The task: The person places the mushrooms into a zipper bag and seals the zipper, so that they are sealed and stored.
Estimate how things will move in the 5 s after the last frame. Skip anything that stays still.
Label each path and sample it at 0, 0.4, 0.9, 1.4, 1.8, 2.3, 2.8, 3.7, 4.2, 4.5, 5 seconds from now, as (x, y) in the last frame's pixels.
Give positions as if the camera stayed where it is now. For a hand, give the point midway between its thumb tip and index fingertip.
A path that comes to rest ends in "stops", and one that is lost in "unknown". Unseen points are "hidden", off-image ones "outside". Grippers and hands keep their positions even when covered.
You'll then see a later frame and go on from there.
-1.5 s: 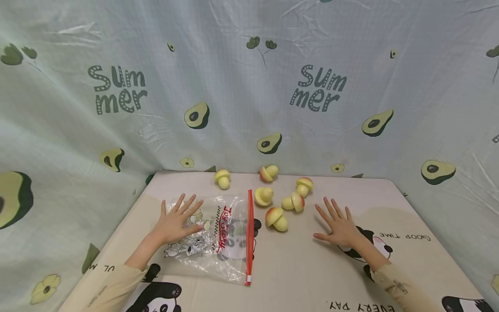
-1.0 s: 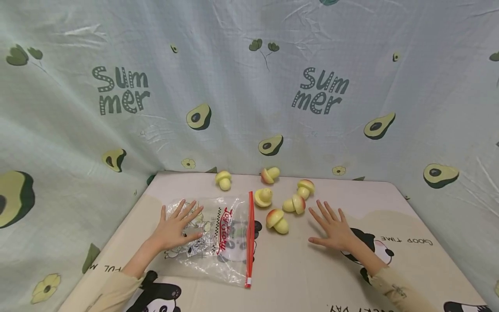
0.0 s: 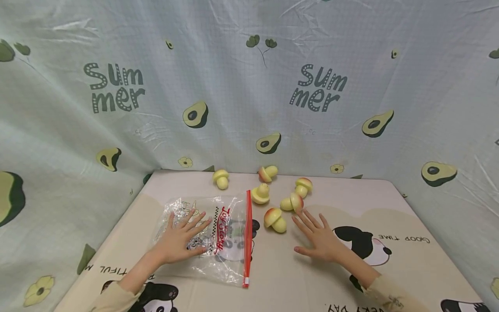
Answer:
left hand: (206, 234) (213, 235) (224, 249) (231, 254) (233, 254) (235, 256) (235, 258) stops
right hand: (290, 232) (286, 236) (276, 242) (266, 246) (261, 247) (254, 251) (252, 258) stops

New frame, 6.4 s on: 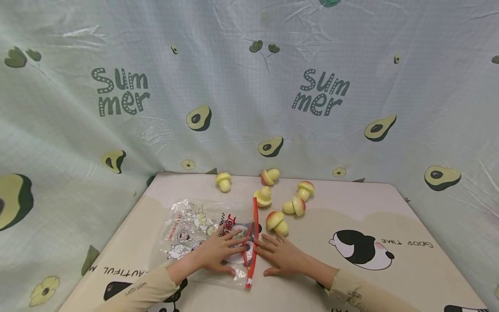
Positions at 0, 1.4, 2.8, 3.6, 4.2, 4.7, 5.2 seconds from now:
left hand: (239, 261) (238, 266) (228, 269) stops
right hand: (255, 261) (256, 264) (257, 263) (257, 263) (259, 262) (263, 259) (269, 244)

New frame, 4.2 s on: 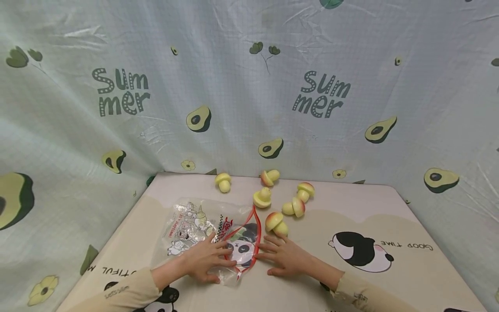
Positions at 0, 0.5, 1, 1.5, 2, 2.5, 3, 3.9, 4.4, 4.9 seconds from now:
right hand: (258, 263) (262, 260) (269, 246) (276, 235) (277, 231) (275, 228) (271, 227) stops

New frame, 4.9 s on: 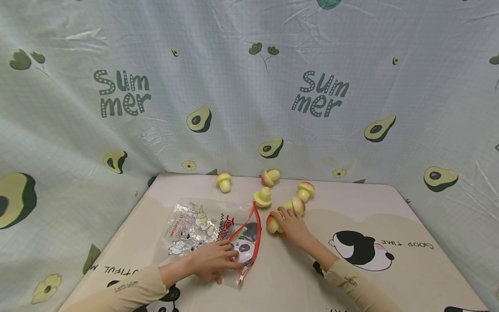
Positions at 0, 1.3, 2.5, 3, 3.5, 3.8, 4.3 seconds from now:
yellow toy mushroom with reddish cap: (275, 224) (274, 228) (266, 238) (262, 238) (257, 235) stops
right hand: (273, 223) (273, 228) (264, 238) (260, 238) (256, 233) stops

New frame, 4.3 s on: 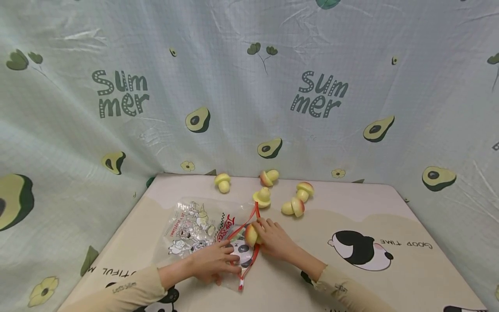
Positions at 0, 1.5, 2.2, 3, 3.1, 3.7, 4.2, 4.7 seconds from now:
yellow toy mushroom with reddish cap: (253, 235) (251, 235) (248, 234) (245, 231) stops
right hand: (252, 234) (258, 248) (253, 248) (252, 245) (252, 245) (250, 244) stops

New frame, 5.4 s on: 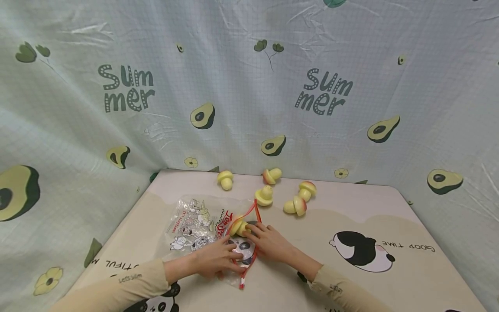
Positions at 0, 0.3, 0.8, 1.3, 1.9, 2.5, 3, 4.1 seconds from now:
yellow toy mushroom with reddish cap: (240, 228) (239, 228) (237, 227) (234, 224) (233, 223) (231, 223) (229, 223) (227, 221)
left hand: (231, 275) (231, 274) (231, 272) (231, 269) (227, 262) stops

